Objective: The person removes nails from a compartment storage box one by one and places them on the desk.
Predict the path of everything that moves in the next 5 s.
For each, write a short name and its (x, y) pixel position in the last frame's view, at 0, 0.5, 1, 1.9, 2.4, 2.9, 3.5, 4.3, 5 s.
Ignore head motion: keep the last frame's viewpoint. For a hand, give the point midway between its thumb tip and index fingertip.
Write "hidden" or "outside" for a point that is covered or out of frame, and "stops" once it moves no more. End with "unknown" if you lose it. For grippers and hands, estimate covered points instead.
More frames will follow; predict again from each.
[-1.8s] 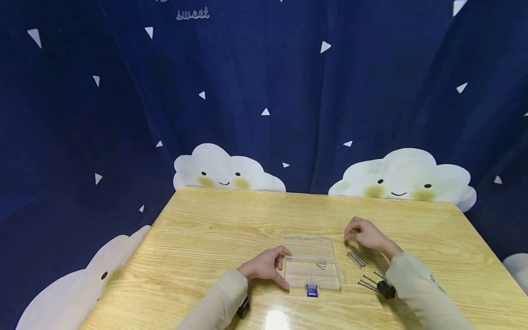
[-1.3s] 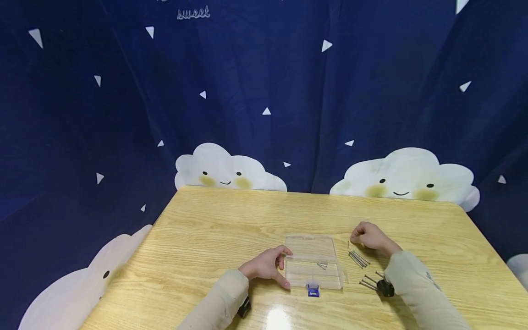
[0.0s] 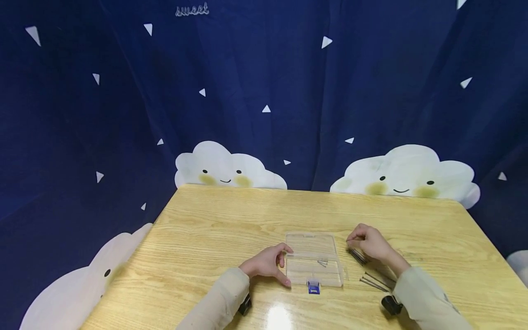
small silver nail: (323, 263) (323, 263) (323, 263) (323, 263) (323, 263) (319, 260) (319, 261) (326, 252) (351, 241)
right hand: (349, 240) (341, 250) (330, 262) (328, 263) (326, 263) (322, 262) (320, 261) (329, 247) (353, 239)

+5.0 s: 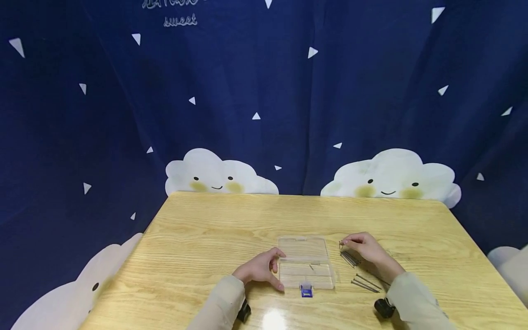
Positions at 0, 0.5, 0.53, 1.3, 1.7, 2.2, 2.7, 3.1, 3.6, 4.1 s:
small silver nail: (342, 244) (347, 242) stops
right hand: (343, 241) (349, 239) (350, 239) (354, 236) (354, 235) (346, 237) (331, 246) (318, 253) (316, 264) (313, 266)

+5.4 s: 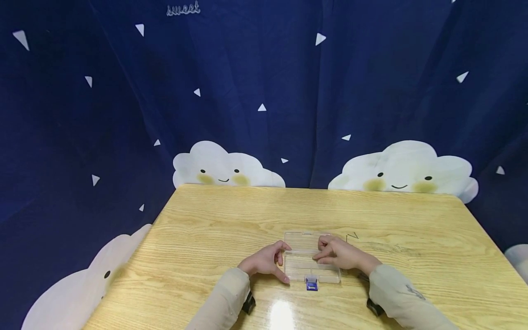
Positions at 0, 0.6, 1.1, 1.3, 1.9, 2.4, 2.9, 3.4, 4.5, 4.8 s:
small silver nail: (314, 259) (318, 259) (319, 257) (321, 255) (334, 249) (347, 240) (359, 235) (362, 237) (359, 237) (356, 234)
right hand: (317, 260) (320, 258) (322, 254) (325, 253) (339, 245) (352, 237) (362, 231) (365, 233) (363, 235) (357, 236)

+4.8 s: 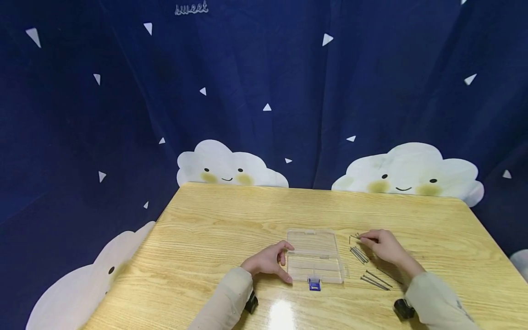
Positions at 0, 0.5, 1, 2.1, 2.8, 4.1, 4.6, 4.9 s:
small silver nail: (324, 258) (324, 258) (324, 258) (324, 260) (324, 261) (328, 259) (332, 257) (341, 254)
right hand: (360, 238) (345, 244) (334, 257) (329, 260) (328, 262) (330, 259) (335, 256) (343, 251)

